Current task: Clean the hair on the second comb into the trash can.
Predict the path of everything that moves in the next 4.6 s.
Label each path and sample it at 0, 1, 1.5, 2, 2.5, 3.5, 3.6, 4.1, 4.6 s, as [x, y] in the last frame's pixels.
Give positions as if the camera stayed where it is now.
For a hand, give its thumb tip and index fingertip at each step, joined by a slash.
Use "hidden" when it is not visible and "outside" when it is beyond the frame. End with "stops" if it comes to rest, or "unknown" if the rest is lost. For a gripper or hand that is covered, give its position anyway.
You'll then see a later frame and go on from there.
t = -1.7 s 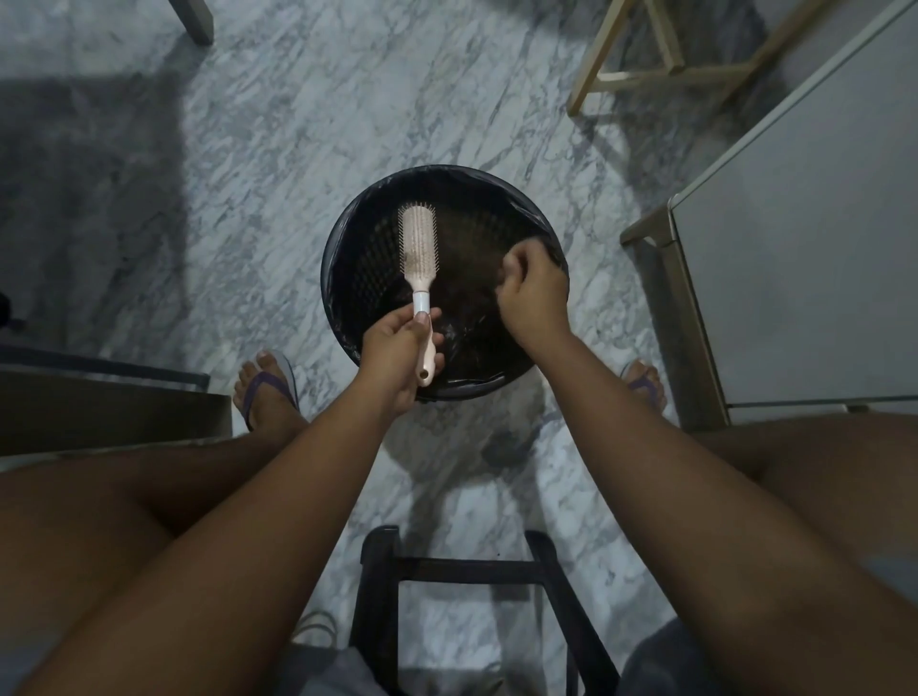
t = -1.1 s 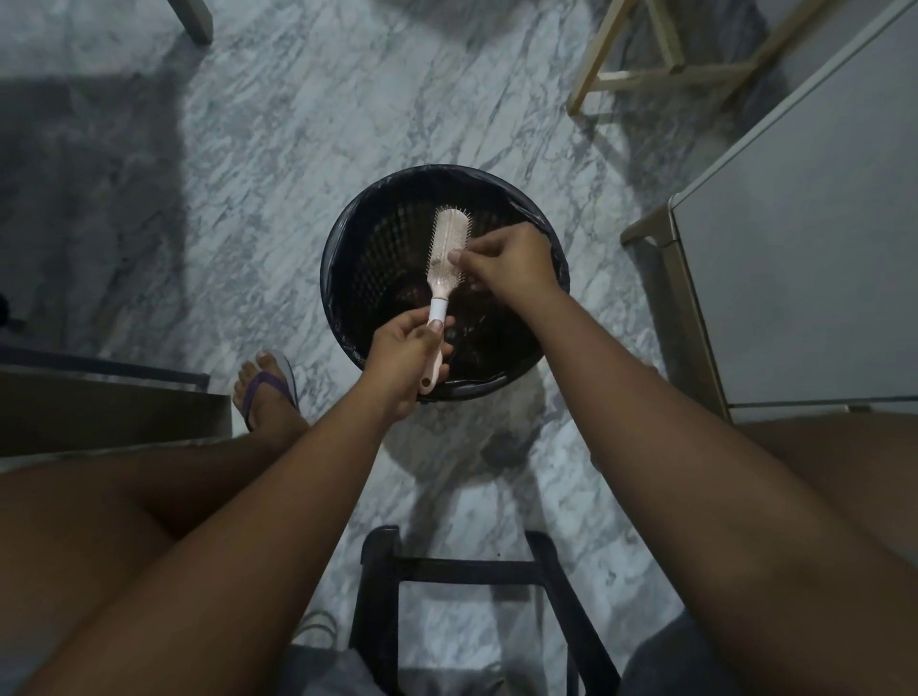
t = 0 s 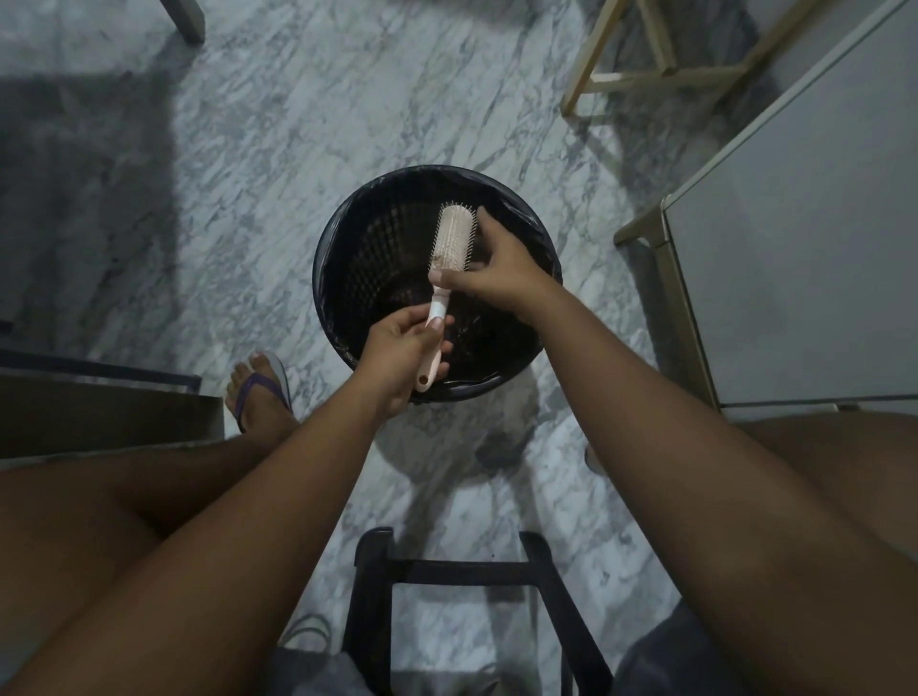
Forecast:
pink hairbrush: [442, 290] [427, 296] [427, 286] [412, 291] [431, 291] [429, 292] [427, 290] [421, 293] [431, 301]
left hand: [438, 319]/[443, 310] [426, 327]/[434, 315] [424, 322]/[432, 306] [411, 325]/[417, 313] [426, 331]/[431, 312] [422, 333]/[430, 316] [421, 333]/[430, 314] [420, 331]/[426, 314] [426, 333]/[435, 318]
right hand: [433, 279]/[474, 217] [540, 134]/[522, 172] [468, 288]/[485, 212] [464, 226]/[453, 213] [433, 230]/[447, 210] [444, 271]/[475, 189] [449, 261]/[456, 199] [494, 187]/[486, 214] [431, 276]/[436, 276]

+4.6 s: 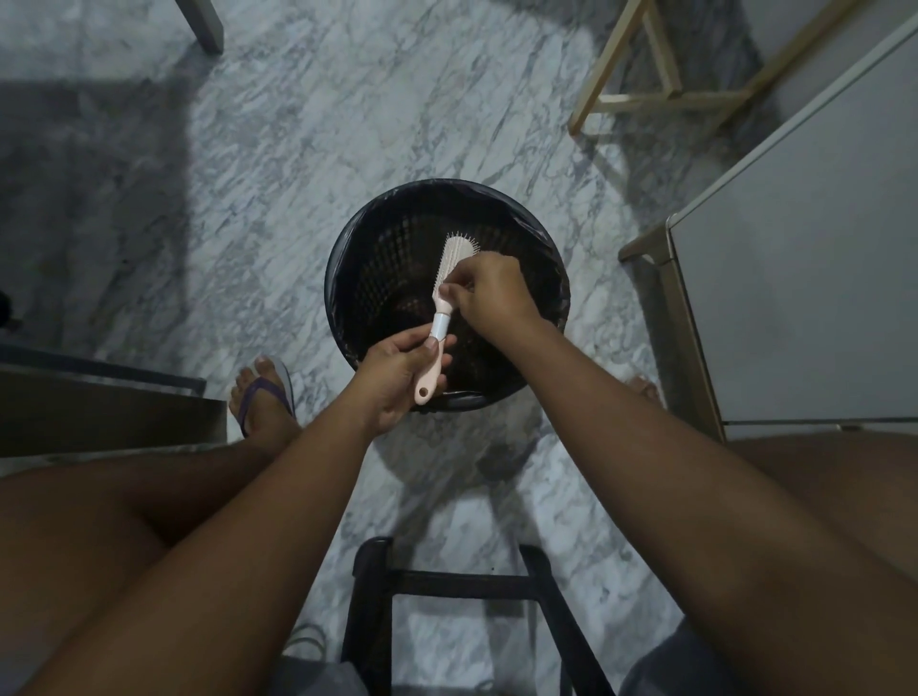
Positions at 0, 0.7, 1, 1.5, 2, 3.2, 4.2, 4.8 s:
right hand: [443, 287]/[447, 287] [461, 266]/[469, 284] [505, 200]/[501, 220] [486, 213]/[485, 227] [443, 276]/[466, 262] [473, 257]/[478, 264] [450, 255]/[460, 260] [458, 219]/[486, 224]

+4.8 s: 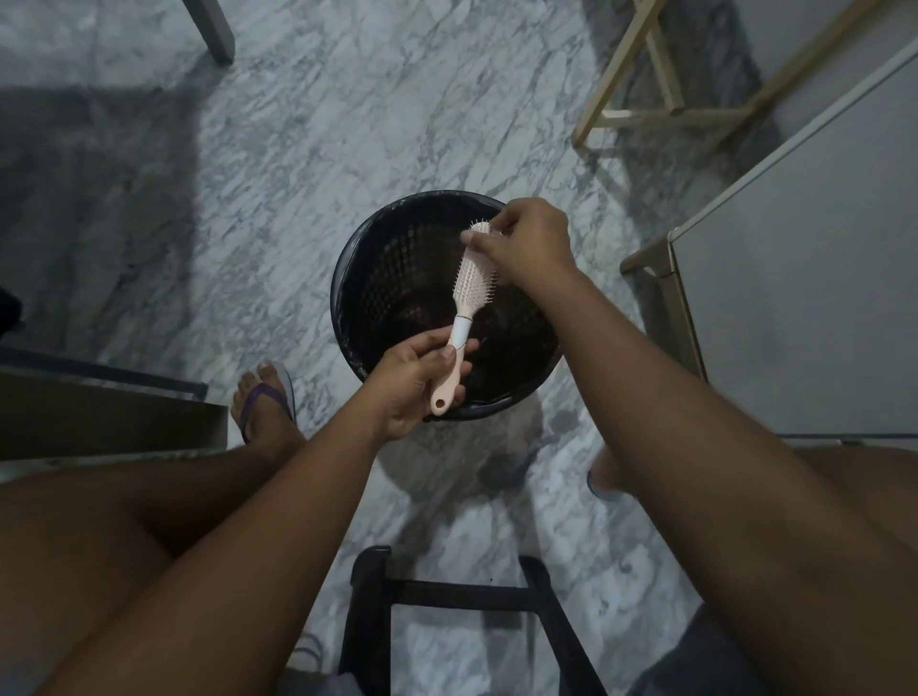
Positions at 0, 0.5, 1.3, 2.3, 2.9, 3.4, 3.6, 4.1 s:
right hand: [464, 231]/[491, 236] [473, 211]/[489, 226] [514, 239]/[509, 244] [457, 271]/[465, 267] [480, 259]/[487, 273] [472, 252]/[480, 274] [464, 260]/[472, 268] [476, 252]/[484, 267]

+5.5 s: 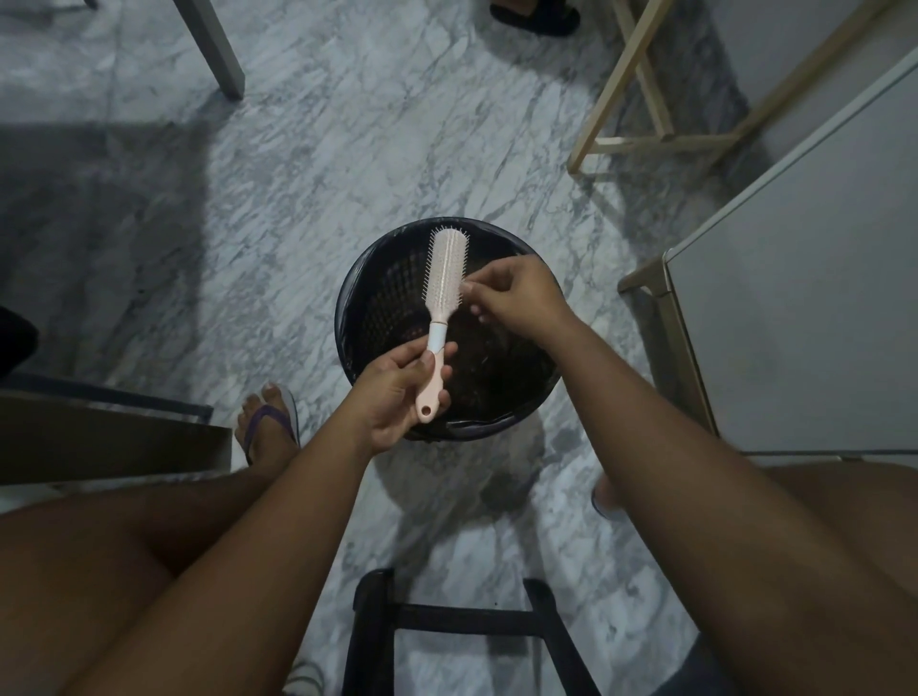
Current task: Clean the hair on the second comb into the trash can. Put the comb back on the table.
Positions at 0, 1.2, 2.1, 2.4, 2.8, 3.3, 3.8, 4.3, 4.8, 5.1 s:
pink hairbrush: [439, 320] [447, 327] [449, 319] [457, 330] [455, 333] [430, 328] [428, 352] [471, 302] hidden hidden
left hand: [437, 356]/[450, 340] [446, 362]/[456, 349] [447, 355]/[458, 338] [452, 365]/[462, 349] [447, 369]/[458, 352] [432, 359]/[441, 347] [428, 374]/[437, 366] [471, 331]/[480, 320] unknown
right hand: [468, 285]/[466, 286] [440, 305]/[466, 256] [478, 324]/[479, 321] [486, 239]/[466, 255] [484, 240]/[485, 243] [478, 301]/[493, 271] [475, 346]/[492, 294] [523, 299]/[544, 241] unknown

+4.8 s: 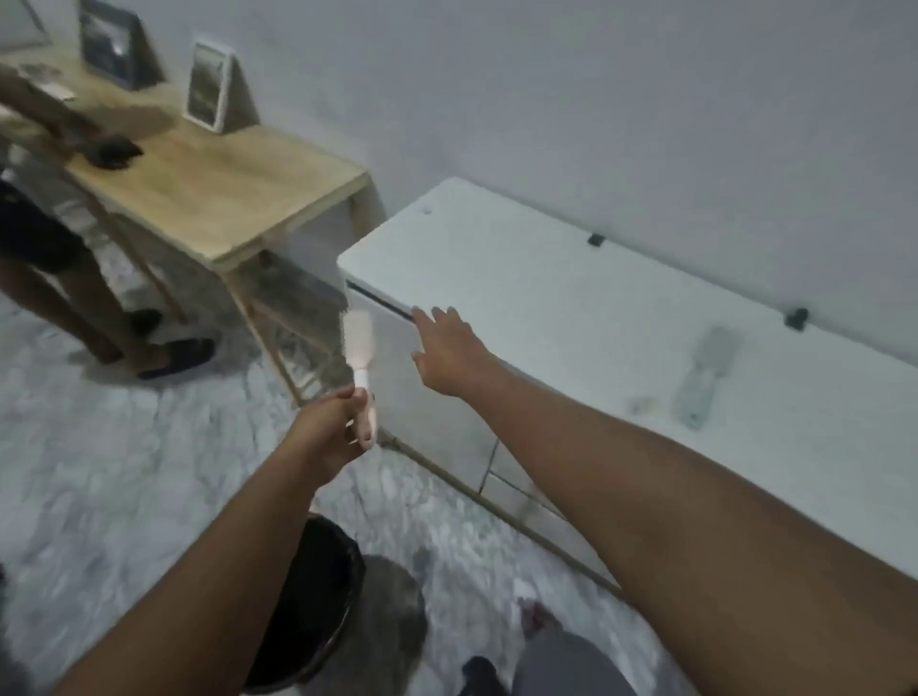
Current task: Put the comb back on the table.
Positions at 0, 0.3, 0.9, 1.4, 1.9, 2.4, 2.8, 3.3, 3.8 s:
pink hairbrush: [360, 373] [554, 337] [666, 352] [666, 352] [670, 352] [682, 351] stops
clump of brown hair: hidden [598, 479] [610, 473] [604, 474] [601, 473] [610, 472] [627, 480] [644, 480] [641, 484]
left hand: [363, 397]/[371, 393] [557, 353]/[562, 351] [669, 364]/[673, 372] [680, 360]/[662, 352] [679, 360]/[661, 348] [664, 369]/[646, 389] [675, 371]/[656, 387] [697, 386]/[667, 428] [708, 430]/[664, 448]
right hand: [417, 351]/[423, 308] [614, 344]/[632, 306] [714, 376]/[738, 348] [705, 369]/[728, 342] [701, 364]/[725, 337] [704, 364]/[723, 334] [695, 374]/[719, 339] [692, 371]/[720, 337] [682, 377]/[721, 336]

